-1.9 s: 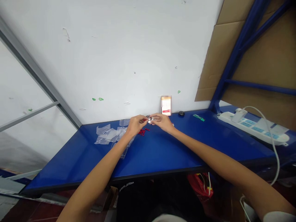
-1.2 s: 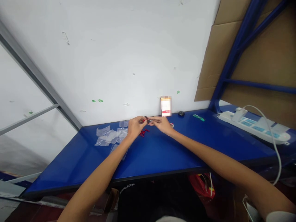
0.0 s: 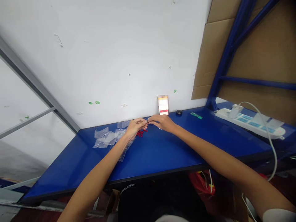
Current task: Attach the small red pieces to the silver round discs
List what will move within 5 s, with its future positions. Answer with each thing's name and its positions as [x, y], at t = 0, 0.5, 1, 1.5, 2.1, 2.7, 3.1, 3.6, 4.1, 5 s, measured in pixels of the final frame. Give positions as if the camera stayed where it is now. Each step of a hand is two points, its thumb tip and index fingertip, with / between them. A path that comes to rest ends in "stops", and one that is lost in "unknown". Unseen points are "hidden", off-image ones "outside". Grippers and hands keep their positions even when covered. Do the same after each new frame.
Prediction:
silver round disc: [149, 124] [152, 126] [159, 129] [159, 128] [159, 128] hidden hidden hidden hidden hidden
silver round disc: hidden hidden [151, 119] [151, 119] [151, 119] [146, 121] [145, 124] [145, 119] [148, 119] [155, 128]
small red piece: hidden [151, 123] [160, 126] hidden hidden hidden hidden hidden hidden hidden
small red piece: hidden hidden hidden hidden [143, 119] [145, 122] [146, 123] hidden hidden [157, 125]
left hand: [147, 122]/[147, 123] [152, 126]/[152, 124] [143, 119]/[145, 120] [147, 131]/[149, 131] [144, 121]/[144, 121] [146, 123]/[147, 122] [145, 124]/[147, 124] [146, 121]/[145, 121] [145, 117]/[148, 120] [146, 121]/[144, 125]
right hand: [150, 123]/[147, 123] [154, 124]/[153, 124] [163, 128]/[162, 128] [154, 121]/[151, 119] [154, 118]/[153, 117] [148, 124]/[146, 123] [147, 125]/[145, 124] [147, 121]/[146, 120] [151, 119]/[149, 120] [155, 124]/[154, 125]

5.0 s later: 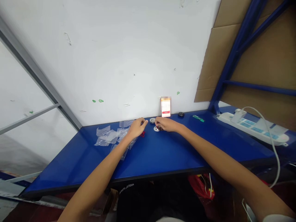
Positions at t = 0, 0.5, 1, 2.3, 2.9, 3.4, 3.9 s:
silver round disc: [153, 120] [153, 120] [153, 120] [149, 120] [148, 121] [148, 122] [152, 127]
left hand: [148, 121]/[146, 125] [145, 123]/[143, 127] [142, 136]/[146, 135] [147, 122]/[149, 122] [147, 122]/[148, 122] [149, 122]/[147, 122] [150, 123]/[150, 122]
right hand: [157, 125]/[156, 126] [158, 131]/[157, 130] [154, 123]/[152, 122] [151, 124]/[146, 120] [150, 125]/[145, 118] [149, 123]/[148, 122] [153, 124]/[152, 125]

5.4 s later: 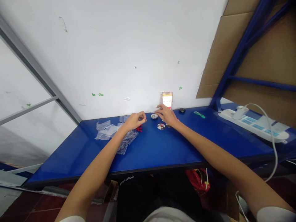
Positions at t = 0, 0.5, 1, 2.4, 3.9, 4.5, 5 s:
small red piece: hidden [148, 116] [148, 115] [150, 113] [150, 114] [151, 114] [156, 114]
left hand: [145, 120]/[146, 120] [147, 117]/[148, 117] [149, 116]/[150, 117] [151, 112]/[151, 114] [152, 115]/[151, 117] [152, 115]/[151, 118] [152, 119]/[152, 120]
right hand: [156, 113]/[154, 113] [153, 118]/[149, 116] [150, 117]/[149, 112] [152, 114]/[150, 110] [152, 116]/[151, 113] [154, 116]/[152, 116] [157, 114]/[157, 115]

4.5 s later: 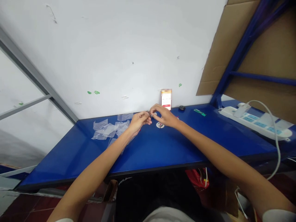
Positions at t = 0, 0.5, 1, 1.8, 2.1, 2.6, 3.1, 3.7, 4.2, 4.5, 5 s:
silver round disc: [149, 113] [154, 115] [163, 120] hidden hidden hidden hidden hidden hidden hidden hidden
silver round disc: hidden hidden [153, 114] [153, 114] [148, 114] [147, 115] [146, 115] [153, 115] [162, 118] hidden hidden
small red piece: [149, 113] [155, 113] [163, 117] hidden hidden hidden hidden hidden hidden hidden hidden
small red piece: hidden hidden hidden [139, 114] [145, 113] [147, 116] [146, 116] [154, 114] [162, 116] hidden hidden
left hand: [151, 114]/[150, 117] [150, 118]/[151, 118] [140, 120]/[141, 121] [141, 116]/[141, 117] [146, 115]/[146, 114] [147, 118]/[147, 118] [148, 117]/[146, 117] [145, 112]/[145, 115] [139, 113]/[141, 114] [139, 122]/[141, 124] [139, 126]/[140, 127]
right hand: [153, 115]/[151, 114] [156, 113]/[156, 113] [160, 115]/[160, 115] [154, 112]/[152, 112] [151, 116]/[148, 115] [148, 119]/[145, 114] [148, 118]/[146, 115] [157, 114]/[155, 115] [164, 114]/[162, 116] [156, 115]/[155, 115] [154, 115]/[153, 117]

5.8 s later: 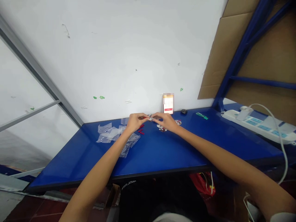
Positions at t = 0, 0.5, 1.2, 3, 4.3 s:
left hand: [149, 118]/[149, 118] [149, 119]/[150, 118] [150, 120]/[150, 120] [144, 126]/[145, 126] [150, 119]/[150, 119]
right hand: [153, 120]/[150, 118] [153, 121]/[150, 119] [152, 122]/[149, 118] [157, 118]/[156, 120] [151, 122]/[148, 116]

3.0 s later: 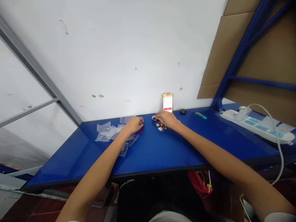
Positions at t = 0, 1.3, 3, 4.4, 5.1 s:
silver round disc: hidden hidden [154, 117] [150, 117] [148, 119]
left hand: [143, 125]/[144, 125] [150, 118]/[149, 118] [138, 126]/[141, 126] [149, 118]/[149, 118] [149, 119]/[149, 119]
right hand: [156, 117]/[155, 119] [150, 121]/[148, 115] [156, 120]/[155, 121] [153, 120]/[148, 116] [151, 121]/[147, 118]

